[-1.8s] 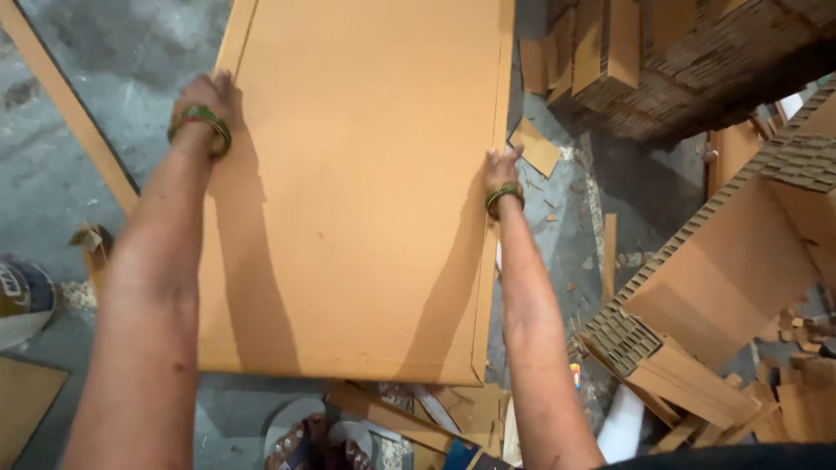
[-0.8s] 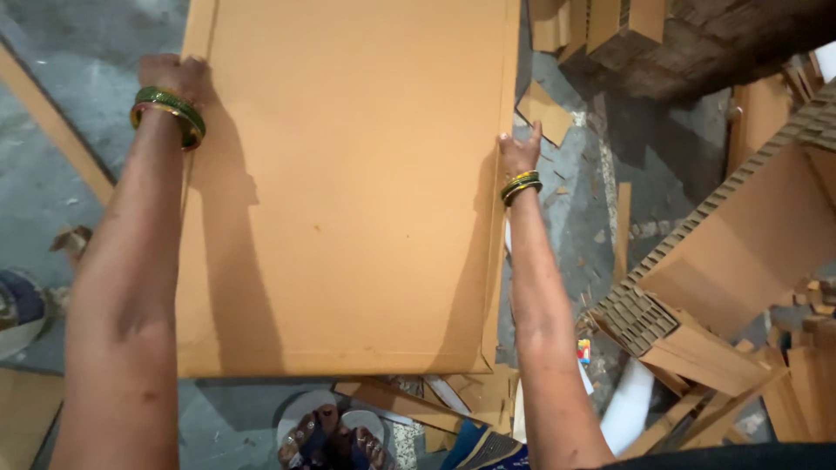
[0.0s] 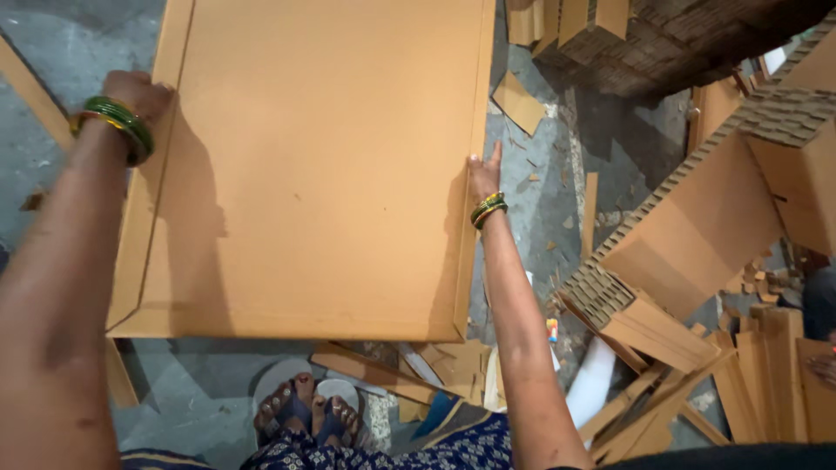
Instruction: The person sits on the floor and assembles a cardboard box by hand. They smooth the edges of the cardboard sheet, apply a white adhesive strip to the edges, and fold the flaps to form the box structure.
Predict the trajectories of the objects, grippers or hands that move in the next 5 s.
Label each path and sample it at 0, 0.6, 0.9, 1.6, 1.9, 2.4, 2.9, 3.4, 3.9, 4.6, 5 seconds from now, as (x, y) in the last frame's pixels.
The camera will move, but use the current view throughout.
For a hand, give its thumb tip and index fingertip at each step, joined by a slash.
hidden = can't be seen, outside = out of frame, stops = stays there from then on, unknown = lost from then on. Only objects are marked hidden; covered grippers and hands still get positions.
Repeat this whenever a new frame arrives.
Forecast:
large cardboard pallet panel with block feet: (313, 163) (313, 163) (313, 163) (313, 163) (313, 163) (336, 118) (317, 130) (286, 154) (371, 159) (468, 173) (493, 207)
left hand: (167, 90)/(155, 90) (171, 123)/(156, 133) (170, 153)/(151, 154) (99, 204)/(86, 228) (43, 242)/(78, 256) (59, 286)/(91, 260) (45, 268)/(80, 246) outside (368, 370)/(268, 295) (467, 399)/(420, 274) (483, 420)/(469, 281)
right hand: (475, 153)/(504, 139) (469, 177)/(499, 165) (469, 202)/(494, 187) (485, 274)/(492, 271) (480, 302)/(457, 300) (477, 304)/(454, 287) (479, 305)/(454, 287) (492, 311)/(452, 282) (462, 309)/(416, 280) (426, 310)/(377, 297) (556, 341)/(528, 278)

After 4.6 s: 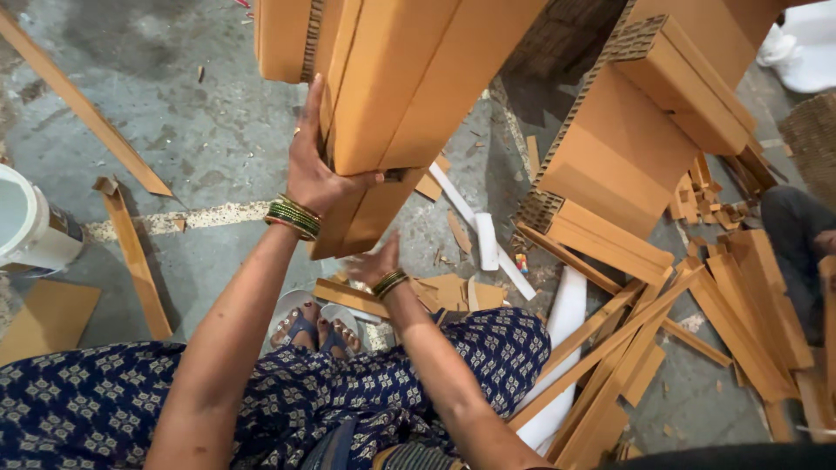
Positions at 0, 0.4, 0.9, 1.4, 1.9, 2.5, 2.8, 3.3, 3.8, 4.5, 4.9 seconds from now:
large cardboard pallet panel with block feet: (385, 98) (395, 104) (396, 114) (385, 130) (377, 144) (331, 147) (319, 146) (313, 162) (310, 172) (316, 179) (318, 175)
left hand: (382, 179)/(315, 76) (398, 194)/(347, 84) (399, 228)/(397, 136) (396, 247)/(411, 164) (399, 266)/(412, 189) (344, 260)/(364, 198) (335, 256)/(363, 199) (330, 258)/(360, 206) (320, 269)/(350, 222) (240, 286)/(243, 215) (246, 291)/(247, 221)
right hand: (399, 229)/(362, 234) (467, 181)/(446, 156) (460, 205)/(434, 189) (441, 224)/(414, 207) (436, 239)/(396, 220) (379, 285)/(342, 295) (369, 272)/(341, 277) (424, 233)/(410, 236) (458, 228)/(443, 230) (447, 224)/(450, 223) (444, 221)/(447, 224)

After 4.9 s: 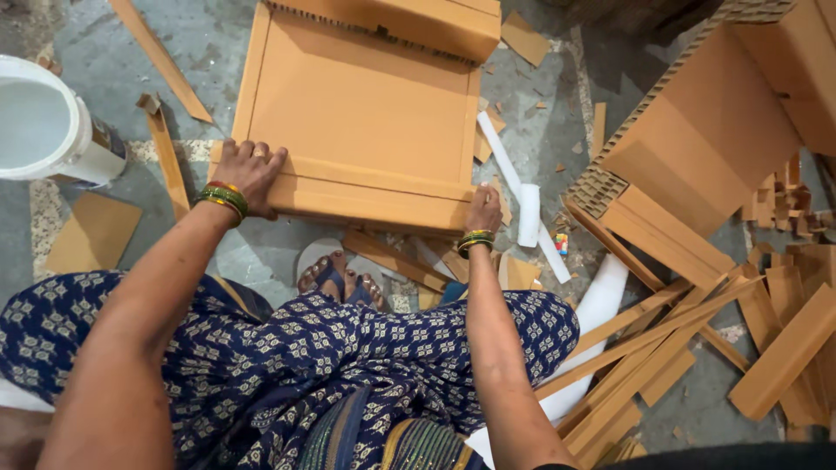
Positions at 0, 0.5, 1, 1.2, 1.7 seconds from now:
left hand: (271, 223)/(279, 150) (363, 231)/(355, 197) outside/(684, 419) (650, 423)/(664, 416) (281, 5)/(263, 1)
right hand: (483, 185)/(484, 188) (477, 186)/(502, 179) (436, 188)/(463, 171) (434, 190)/(460, 172) (442, 193)/(468, 175)

